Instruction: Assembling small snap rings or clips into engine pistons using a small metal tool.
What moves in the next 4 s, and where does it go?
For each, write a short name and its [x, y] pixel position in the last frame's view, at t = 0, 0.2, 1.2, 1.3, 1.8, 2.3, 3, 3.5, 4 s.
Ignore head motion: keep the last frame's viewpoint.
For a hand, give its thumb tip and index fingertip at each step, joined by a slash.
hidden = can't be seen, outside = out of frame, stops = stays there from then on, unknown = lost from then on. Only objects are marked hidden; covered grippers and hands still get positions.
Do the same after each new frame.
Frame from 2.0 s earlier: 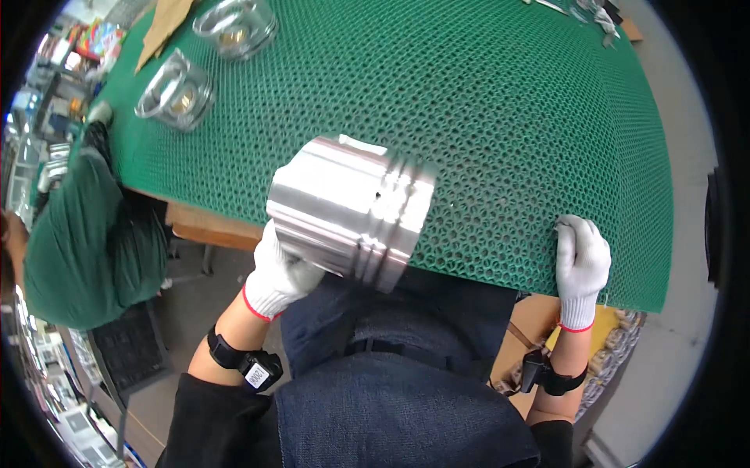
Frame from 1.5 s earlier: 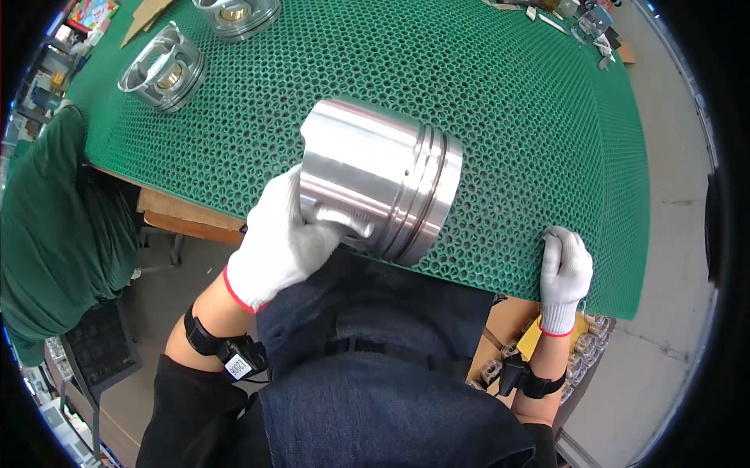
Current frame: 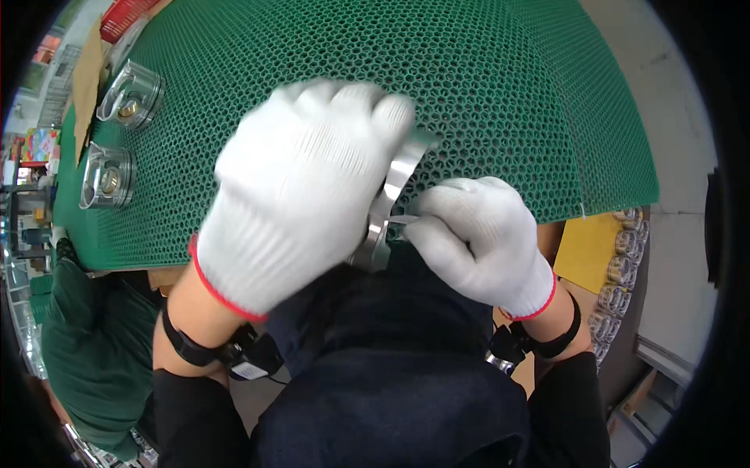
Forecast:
silver engine piston: [381, 205] [373, 176] [317, 165] [310, 164] [400, 216] [383, 176] [255, 157] [107, 183] hidden
slim pointed metal tool: [402, 219] [403, 228] [452, 248] [456, 250] [440, 175] [408, 229] [470, 77] stops
left hand: [380, 176]/[385, 119] [388, 113]/[397, 79] [261, 171]/[241, 114] [298, 163]/[299, 96] [385, 188]/[410, 130] [387, 124]/[400, 86] [254, 247]/[251, 193] [94, 180]/[83, 162] [510, 159]/[562, 150]
right hand: [405, 224]/[424, 229] [408, 231]/[439, 228] [472, 270]/[448, 286] [446, 267]/[427, 286] [440, 187]/[424, 206] [413, 232]/[438, 227] [611, 427]/[628, 369] [640, 300]/[640, 259] [455, 371]/[466, 366]

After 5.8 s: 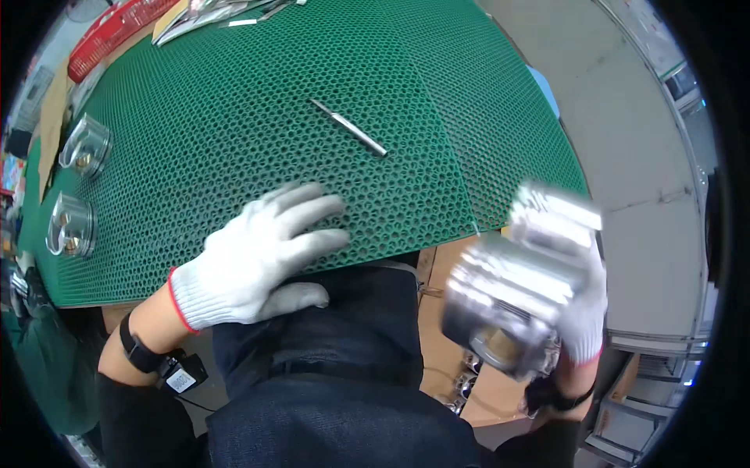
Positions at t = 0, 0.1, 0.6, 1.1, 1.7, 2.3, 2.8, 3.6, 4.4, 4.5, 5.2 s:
silver engine piston: [506, 304] [405, 269] [183, 172] [194, 168] [171, 265] [160, 249] [202, 265] [225, 237] [176, 216] [194, 219] [227, 255]
silver engine piston: [554, 220] [459, 133] [192, 92] [209, 95] stops
slim pointed metal tool: [350, 128] [350, 128] [350, 128] [348, 183] [345, 268] [370, 278] [277, 254] [253, 257] hidden hidden [271, 221]
left hand: [326, 307]/[340, 237] [266, 316]/[266, 247] [165, 281]/[157, 235] [214, 196]/[220, 181] [183, 292]/[158, 279] [180, 260]/[160, 240] [212, 261]/[200, 218] [235, 171]/[248, 147] [200, 278]/[126, 210] [165, 263]/[144, 222] [222, 235]/[231, 188]
right hand: [523, 280]/[536, 238] [453, 222]/[433, 167] [200, 118]/[204, 83] [386, 113]/[367, 96] [325, 210]/[318, 197] [351, 198]/[335, 183] [290, 261]/[267, 246] [279, 261]/[255, 249] [274, 308]/[264, 301] [310, 299]/[310, 309] [272, 233]/[280, 241]

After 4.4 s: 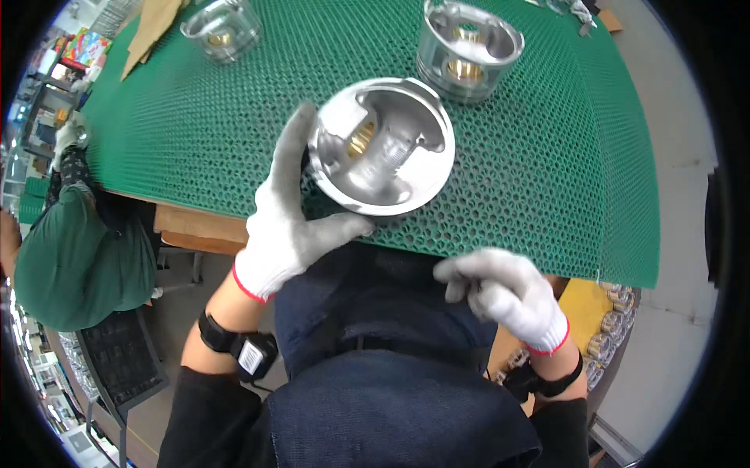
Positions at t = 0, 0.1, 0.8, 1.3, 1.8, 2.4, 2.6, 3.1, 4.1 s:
silver engine piston: [382, 147] [387, 158] [487, 229] [456, 195] [171, 106] [167, 94] stops
silver engine piston: [468, 50] [468, 50] [468, 50] [468, 50] [468, 50] [449, 54] [354, 142] [350, 177] [357, 140]
slim pointed metal tool: hidden hidden [530, 209] [485, 236] [549, 192] stops
left hand: [366, 226]/[296, 109] [330, 192]/[294, 132] [454, 199]/[494, 161] [465, 139]/[471, 120] [149, 127]/[135, 104] [420, 78]/[426, 44] [331, 177]/[341, 141] [329, 210]/[327, 180] [339, 141]/[318, 93]
right hand: [478, 293]/[447, 278] [503, 293]/[476, 298] [503, 221]/[488, 227] [474, 250]/[486, 248] [534, 204]/[542, 211] [535, 205]/[540, 203] [542, 206]/[546, 203] stops

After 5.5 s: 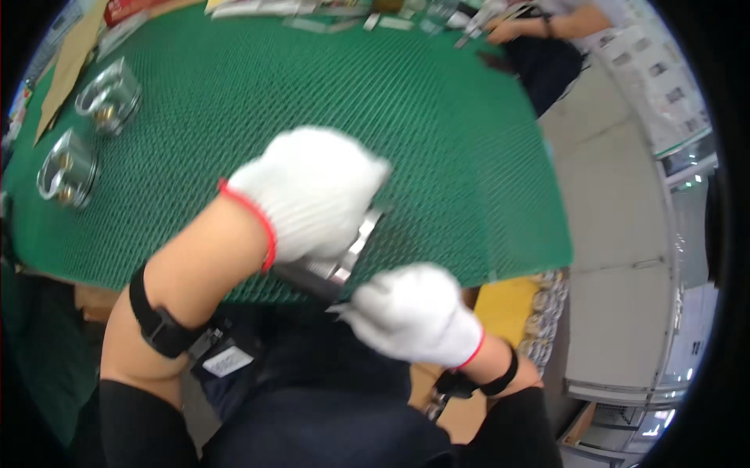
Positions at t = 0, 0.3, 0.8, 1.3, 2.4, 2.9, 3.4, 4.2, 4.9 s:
silver engine piston: [334, 255] [294, 260] [297, 171] [285, 183] [335, 239] [228, 207] [167, 234] [47, 237] [47, 237]
slim pointed metal tool: [337, 309] [340, 362] [298, 358] hidden hidden [408, 144] [413, 163] stops
left hand: [345, 207]/[349, 185] [302, 225]/[319, 194] [266, 232]/[216, 151] [260, 173]/[252, 141] [334, 190]/[346, 164] [200, 324]/[193, 258] [197, 301]/[184, 261] [224, 439]/[208, 423] [188, 383]/[192, 374]
right hand: [347, 314]/[380, 310] [349, 360]/[368, 349] [312, 362]/[321, 351] [345, 345]/[334, 347] [377, 274]/[373, 267] [410, 190]/[395, 153] [418, 196]/[408, 166] [406, 346]/[393, 340] [367, 467]/[366, 465]

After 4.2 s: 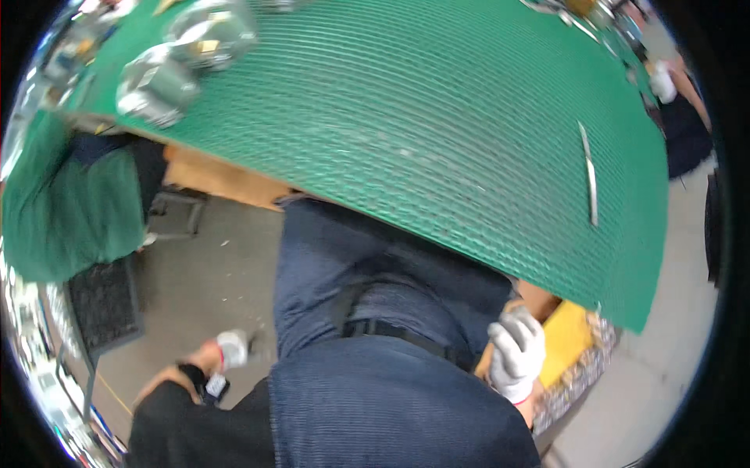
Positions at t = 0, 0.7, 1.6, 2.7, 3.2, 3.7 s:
silver engine piston: hidden [398, 404] [377, 398] hidden [550, 255] [477, 101]
silver engine piston: hidden [422, 417] [409, 413] [492, 392] [638, 185] [528, 51]
left hand: [261, 350]/[251, 327] [278, 290]/[280, 280] [259, 80]/[289, 108] [312, 151]/[345, 146] [315, 262]/[338, 237] [261, 238]/[268, 185]
right hand: [500, 336]/[496, 324] [366, 428]/[365, 425] [391, 397]/[393, 395] [489, 393]/[493, 386] [577, 226]/[585, 190] [576, 71]/[578, 46]

